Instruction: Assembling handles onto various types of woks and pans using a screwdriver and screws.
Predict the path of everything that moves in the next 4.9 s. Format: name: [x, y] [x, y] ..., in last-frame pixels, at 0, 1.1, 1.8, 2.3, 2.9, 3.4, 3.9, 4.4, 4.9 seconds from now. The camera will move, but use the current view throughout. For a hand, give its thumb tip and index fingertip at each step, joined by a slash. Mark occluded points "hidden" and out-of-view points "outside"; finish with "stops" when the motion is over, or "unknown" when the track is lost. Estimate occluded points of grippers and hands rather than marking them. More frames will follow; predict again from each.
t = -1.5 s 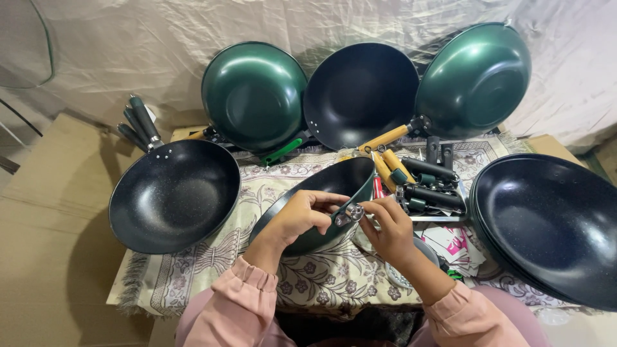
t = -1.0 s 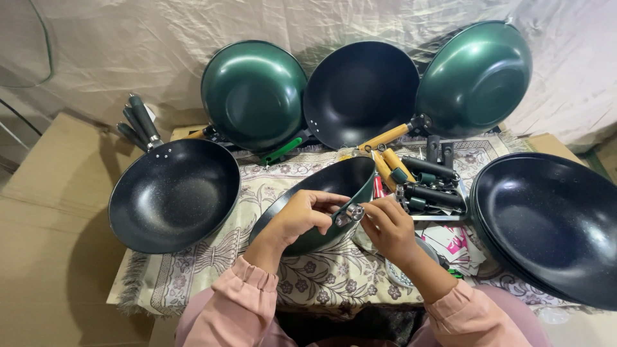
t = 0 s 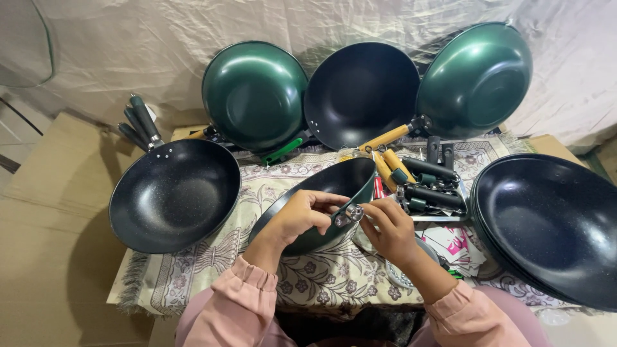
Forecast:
green wok with black interior and metal bracket: [312, 205] [313, 206] [313, 206] [314, 207] [321, 210] [319, 213] [312, 217] [312, 219] [310, 224]
left hand: [325, 234]/[348, 201] [326, 234]/[349, 203] [327, 235]/[350, 203] [327, 233]/[350, 202] [361, 244]/[372, 218] [374, 251]/[379, 227] [368, 256]/[372, 232] [362, 263]/[359, 250] [371, 268]/[367, 241]
right hand: [361, 209]/[357, 207] [361, 210]/[359, 205] [360, 210]/[360, 206] [362, 210]/[362, 206] [371, 208]/[384, 219] [377, 221]/[388, 225] [375, 222]/[384, 223] [369, 242]/[386, 245] [376, 223]/[385, 229]

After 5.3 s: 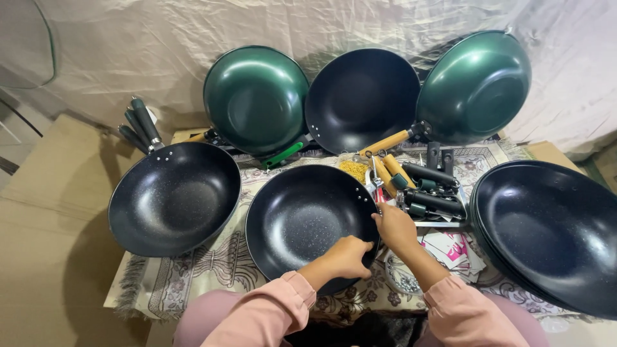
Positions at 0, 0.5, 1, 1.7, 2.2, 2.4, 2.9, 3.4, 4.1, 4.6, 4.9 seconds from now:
green wok with black interior and metal bracket: [312, 228] [311, 230] [312, 233] [313, 234] [317, 237] [317, 239] [326, 239] stops
red, white and black screwdriver: [379, 191] [379, 191] [379, 191] [379, 191] [379, 191] [379, 191] [379, 191] [371, 181] [323, 182] [303, 196] [301, 197]
left hand: [367, 275]/[369, 247] [377, 262]/[371, 238] [370, 284]/[370, 240] [381, 276]/[375, 246] [346, 311]/[353, 284] [319, 231]/[320, 212] [290, 208]/[280, 182] [289, 211]/[280, 182] [288, 212]/[280, 182] stops
right hand: [375, 216]/[378, 207] [375, 238]/[380, 213] [378, 216]/[381, 198] [380, 225]/[378, 200] [378, 214]/[376, 197] [378, 198]/[377, 194] [381, 199]/[385, 198] [380, 196]/[391, 196] [346, 197]/[343, 199] [325, 211]/[327, 198] [324, 212]/[325, 200]

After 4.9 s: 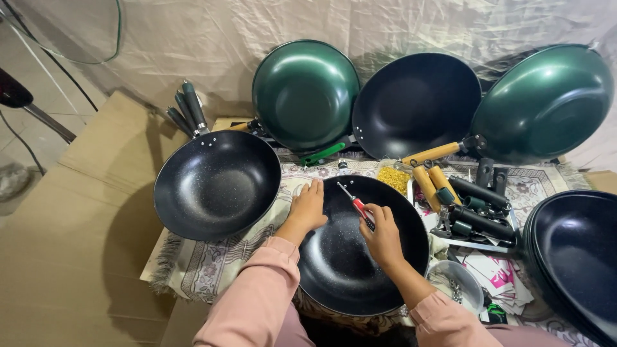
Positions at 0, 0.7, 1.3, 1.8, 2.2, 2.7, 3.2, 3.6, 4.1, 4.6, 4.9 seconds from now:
right hand: [362, 219]/[365, 207] [360, 228]/[359, 214] [354, 219]/[362, 204] [360, 225]/[361, 208] [357, 224]/[360, 211] [360, 221]/[365, 208] [362, 221]/[366, 208] [358, 223]/[360, 209] [358, 229]/[355, 211] [347, 225]/[356, 210] [349, 223]/[355, 207]

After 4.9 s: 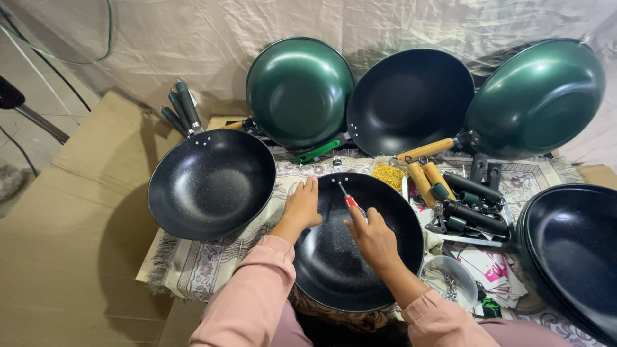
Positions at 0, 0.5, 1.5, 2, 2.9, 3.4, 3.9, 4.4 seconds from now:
right hand: [345, 220]/[351, 204] [347, 221]/[354, 205] [348, 220]/[353, 206] [348, 219]/[353, 204] [360, 213]/[364, 202] [359, 213]/[365, 201] [357, 223]/[357, 203] [351, 218]/[357, 202]

